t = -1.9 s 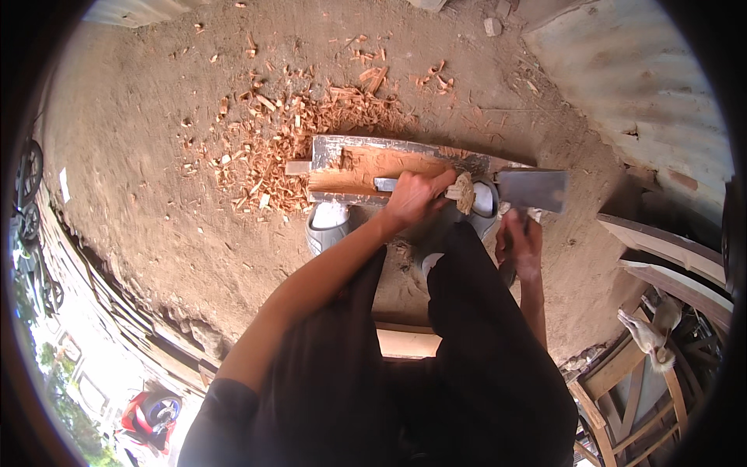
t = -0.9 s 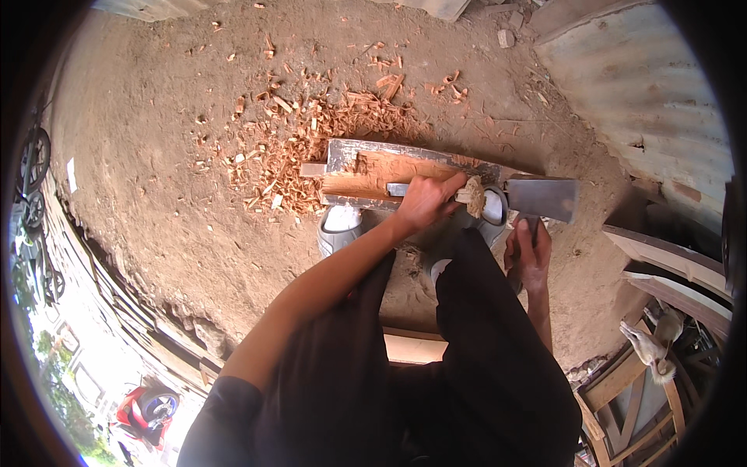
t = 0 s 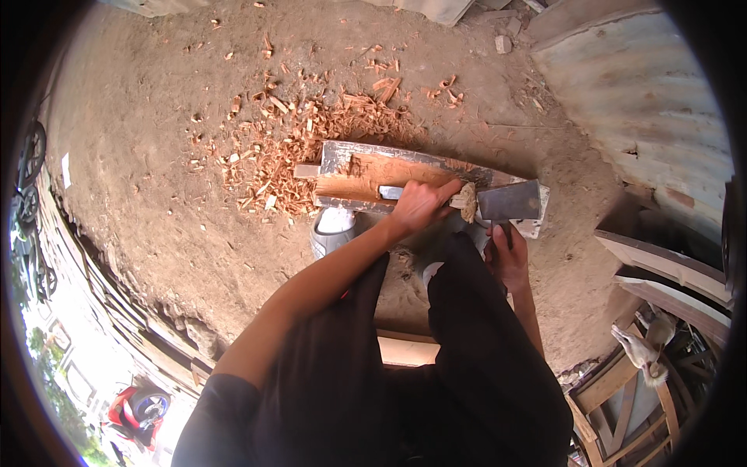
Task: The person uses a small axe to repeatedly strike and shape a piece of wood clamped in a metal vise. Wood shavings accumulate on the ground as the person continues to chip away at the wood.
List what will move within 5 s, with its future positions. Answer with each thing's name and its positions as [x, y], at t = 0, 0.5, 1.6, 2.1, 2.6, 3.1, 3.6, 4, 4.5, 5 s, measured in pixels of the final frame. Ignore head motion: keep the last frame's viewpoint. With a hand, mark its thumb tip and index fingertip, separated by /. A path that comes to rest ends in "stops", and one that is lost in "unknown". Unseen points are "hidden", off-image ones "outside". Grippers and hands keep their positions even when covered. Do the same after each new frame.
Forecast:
small axe with dark wooden handle: [504, 208] [535, 208] [497, 209] [527, 216] [495, 214] [510, 209] [499, 216] [493, 207] [523, 212] [495, 203]
chisel with frayed wooden handle: [430, 197] [429, 194] [426, 198] [427, 198] [422, 201] [419, 197] stops
right hand: [498, 227]/[491, 234] [517, 219]/[507, 228] [485, 226]/[482, 232] [510, 227]/[499, 234] [487, 230]/[483, 239] [494, 225]/[491, 234] [482, 229]/[482, 234] [482, 229]/[482, 230] [495, 225]/[490, 229] [485, 221]/[482, 229]

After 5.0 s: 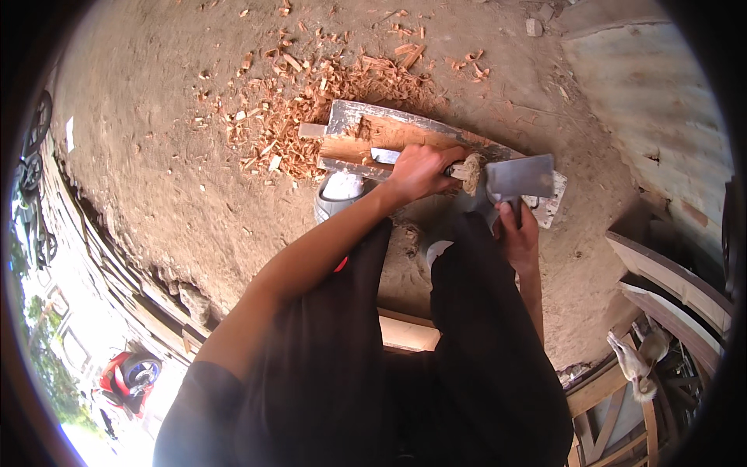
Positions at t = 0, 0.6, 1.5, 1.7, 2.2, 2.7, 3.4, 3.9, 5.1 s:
small axe with dark wooden handle: [515, 184] [505, 177] [499, 173] [515, 182] [496, 167] stops
chisel with frayed wooden handle: [430, 166] [421, 165] [416, 162] [422, 161] [287, 141] [312, 143] [307, 150] [311, 135] [323, 136]
left hand: [455, 184]/[467, 151] [454, 185]/[463, 151] [445, 177]/[450, 152] [447, 173]/[456, 146] [299, 132]/[298, 117] [289, 113]/[302, 137] [285, 125]/[303, 147] [288, 115]/[298, 137] [319, 108]/[328, 131]
right hand: [504, 202]/[499, 210] [497, 200]/[493, 204] [486, 199]/[487, 203] [490, 196]/[491, 197] [483, 187]/[477, 196] [485, 181]/[478, 191] stops

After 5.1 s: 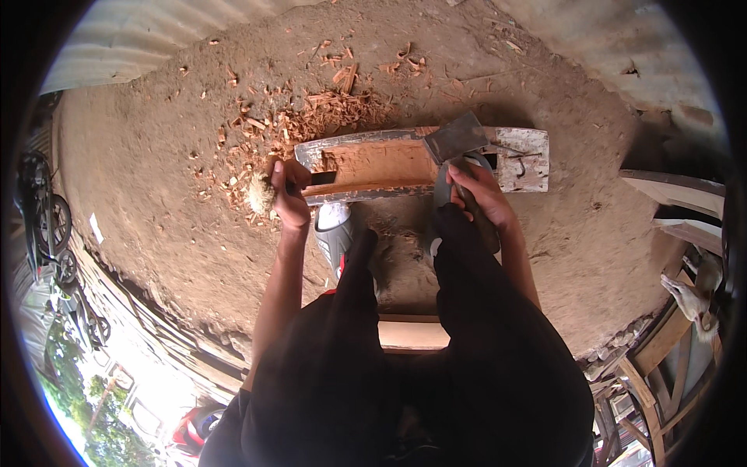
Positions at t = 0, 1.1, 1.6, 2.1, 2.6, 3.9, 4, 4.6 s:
small axe with dark wooden handle: [456, 145] [453, 146] [452, 145] [454, 145] [454, 146] [446, 112] [437, 99] [372, 123]
chisel with frayed wooden handle: [287, 184] [279, 190] [331, 155] [326, 172] [309, 166] [345, 153] [344, 153] [371, 210]
left hand: [274, 164]/[291, 179] [273, 168]/[286, 173] [320, 135]/[338, 149] [334, 151]/[341, 167] [320, 139]/[320, 157] [365, 149]/[367, 146] [364, 149]/[365, 146] [390, 213]/[383, 207]
right hand: [453, 167]/[452, 182] [451, 166]/[452, 180] [450, 166]/[450, 180] [451, 164]/[452, 180] [452, 163]/[452, 179] [452, 175]/[469, 158] [448, 169]/[466, 145] [390, 183]/[401, 153]

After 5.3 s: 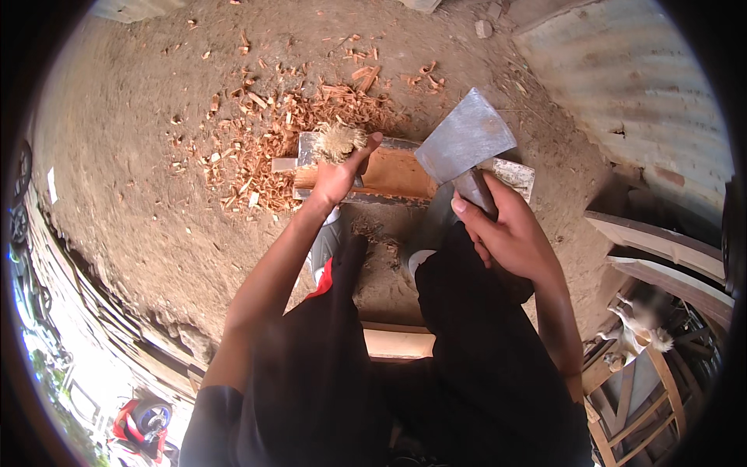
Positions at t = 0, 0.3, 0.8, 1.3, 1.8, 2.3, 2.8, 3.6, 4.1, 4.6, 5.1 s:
small axe with dark wooden handle: [465, 153] [461, 148] [404, 131] [453, 145] [508, 94] [469, 115] [491, 141] [533, 108] [503, 166] [464, 171] [461, 146]
chisel with frayed wooden handle: [343, 153] [358, 153] [364, 174] [346, 151] [368, 145] [385, 182] [368, 205] [407, 173] [420, 176] [412, 236] [399, 203]
left hand: [375, 140]/[367, 154] [389, 144]/[380, 159] [391, 179]/[391, 167] [370, 136]/[367, 144] [398, 146]/[395, 145] [405, 194]/[404, 189] [405, 205]/[392, 201] [427, 183]/[430, 172] [435, 184]/[439, 165] [430, 241]/[430, 228] [410, 220]/[409, 196]
right hand: [457, 202]/[463, 206] [459, 196]/[467, 203] [421, 179]/[440, 170] [456, 187]/[461, 198] [481, 145]/[481, 149] [464, 163]/[472, 171] [490, 180]/[487, 199] [533, 156]/[511, 153] [474, 209]/[483, 175] [468, 211]/[478, 202] [465, 187]/[464, 189]

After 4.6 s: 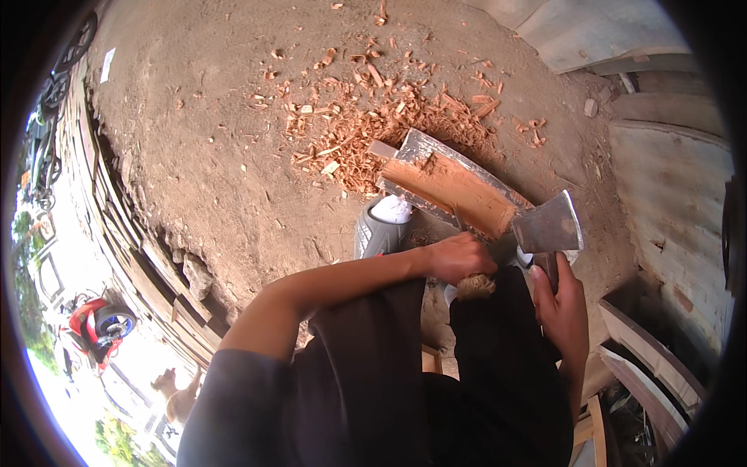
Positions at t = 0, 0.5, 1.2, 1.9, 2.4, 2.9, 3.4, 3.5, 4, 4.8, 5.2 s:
small axe with dark wooden handle: [546, 235] [559, 216] [533, 203] [410, 161] [506, 141] [518, 121] [465, 162] [493, 161] [518, 148] [491, 146] [526, 151]
chisel with frayed wooden handle: [469, 266] [469, 232] [384, 154] [370, 185] [360, 208] [393, 166] [361, 208] [357, 215] [370, 164] [370, 229] [385, 158]
left hand: [483, 277]/[487, 266] [473, 251]/[480, 229] [422, 152]/[421, 144] [420, 176]/[419, 165] [397, 192]/[384, 201] [420, 169]/[421, 159] [398, 199]/[386, 204] [391, 207]/[375, 214] [396, 168]/[403, 160] [406, 219]/[388, 223] [405, 164]/[415, 159]
right hand: [538, 269]/[544, 264] [550, 251]/[544, 251] [524, 239]/[519, 246] [430, 206]/[445, 193] [500, 200]/[508, 208] [508, 200]/[515, 187] [467, 217]/[480, 202] [487, 214]/[497, 212] [515, 205]/[519, 204] [490, 203]/[504, 201] [521, 204]/[528, 212]

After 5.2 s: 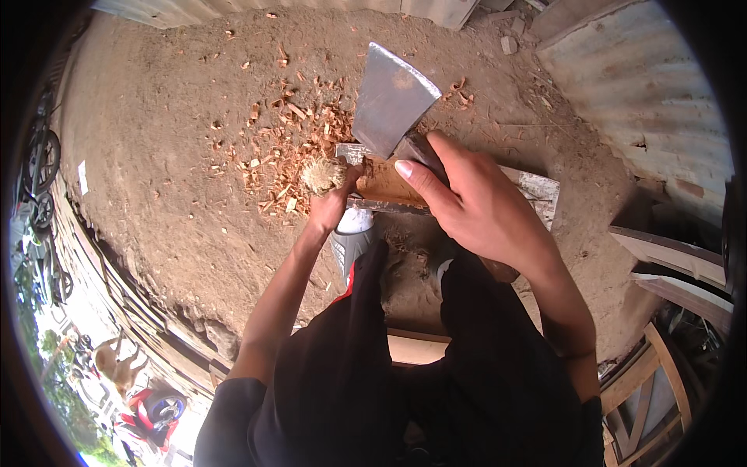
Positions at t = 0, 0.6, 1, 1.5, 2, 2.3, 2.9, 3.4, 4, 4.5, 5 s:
small axe with dark wooden handle: [397, 118] [330, 183] [378, 141] [374, 119] [375, 158] [405, 136] [394, 115] [338, 155] [372, 113] [335, 96] [355, 128]
chisel with frayed wooden handle: [328, 179] [333, 203] [360, 236] [344, 162] [369, 199] [378, 237] [349, 164] [339, 192] [326, 181] [339, 173] [343, 231]
left hand: [347, 176]/[355, 168] [363, 198]/[363, 193] [375, 214]/[365, 220] [370, 162]/[368, 156] [389, 206]/[382, 201] [399, 230]/[388, 225] [374, 162]/[367, 155] [367, 192]/[367, 180] [355, 193]/[359, 176] [371, 180]/[368, 171] [370, 208]/[357, 217]
right hand: [408, 167]/[434, 171] [364, 215]/[377, 194] [397, 191]/[419, 179] [395, 171]/[421, 165] [386, 203]/[401, 176] [406, 188]/[427, 191] [399, 173]/[421, 166] [368, 192]/[389, 179] [386, 166]/[409, 154] [331, 179]/[352, 162] [371, 178]/[395, 170]

